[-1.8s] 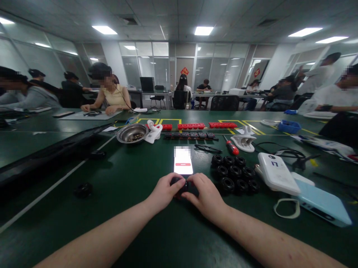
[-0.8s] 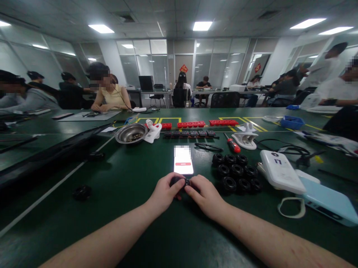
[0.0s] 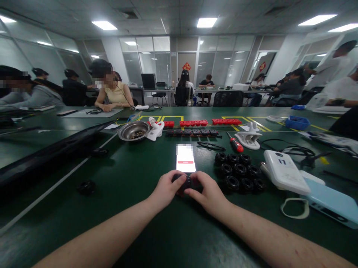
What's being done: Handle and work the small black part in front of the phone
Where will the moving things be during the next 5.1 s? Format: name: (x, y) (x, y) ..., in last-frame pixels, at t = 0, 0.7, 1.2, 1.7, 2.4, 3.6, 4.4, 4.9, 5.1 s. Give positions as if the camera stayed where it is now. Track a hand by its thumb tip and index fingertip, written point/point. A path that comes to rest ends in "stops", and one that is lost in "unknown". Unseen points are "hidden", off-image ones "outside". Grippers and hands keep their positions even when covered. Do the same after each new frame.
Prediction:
right hand: (186, 189)/(191, 184) (185, 190)/(189, 185) (187, 185)/(194, 194) (186, 188)/(190, 186) (185, 189)/(190, 184) (186, 186)/(193, 192) (187, 185)/(193, 191) (186, 187)/(187, 185) (187, 185)/(188, 190)

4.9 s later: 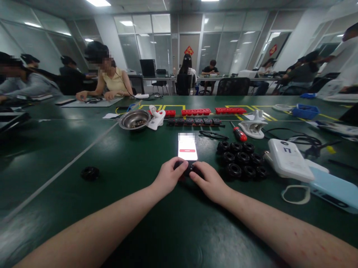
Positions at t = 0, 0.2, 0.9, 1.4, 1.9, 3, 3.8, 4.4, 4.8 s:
right hand: (188, 173)/(189, 171) (189, 171)/(190, 176) (189, 171)/(191, 174) (188, 176)/(189, 170) (187, 174)/(190, 175) (187, 174)/(193, 172) (190, 169)/(193, 175) (189, 170)/(195, 177) (189, 173)/(191, 168)

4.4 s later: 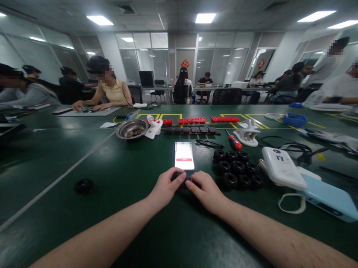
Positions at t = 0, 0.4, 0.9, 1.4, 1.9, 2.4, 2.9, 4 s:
right hand: (185, 181)/(191, 188) (186, 184)/(187, 179) (185, 185)/(188, 182) (185, 183)/(190, 188) (186, 182)/(190, 186) (186, 185)/(185, 174) (186, 181)/(193, 188) (187, 180)/(192, 189)

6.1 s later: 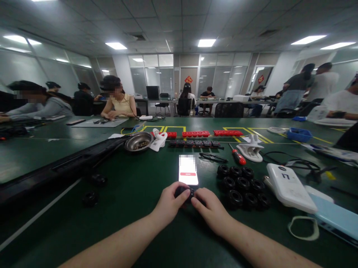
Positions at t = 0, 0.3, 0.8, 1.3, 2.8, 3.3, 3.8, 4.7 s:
right hand: (190, 197)/(194, 205) (190, 200)/(193, 201) (191, 195)/(195, 205) (189, 204)/(190, 193) (191, 197)/(195, 206) (194, 199)/(193, 190) (191, 201)/(188, 190) (194, 202)/(191, 189)

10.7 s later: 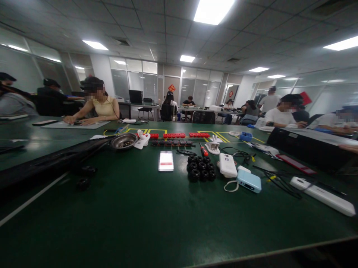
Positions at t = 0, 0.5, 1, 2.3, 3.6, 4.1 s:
black toy wheel: hidden hidden (225, 225) (195, 182) stops
black toy wheel: (83, 183) (83, 183) (83, 183) (92, 175) (173, 183) (173, 186)

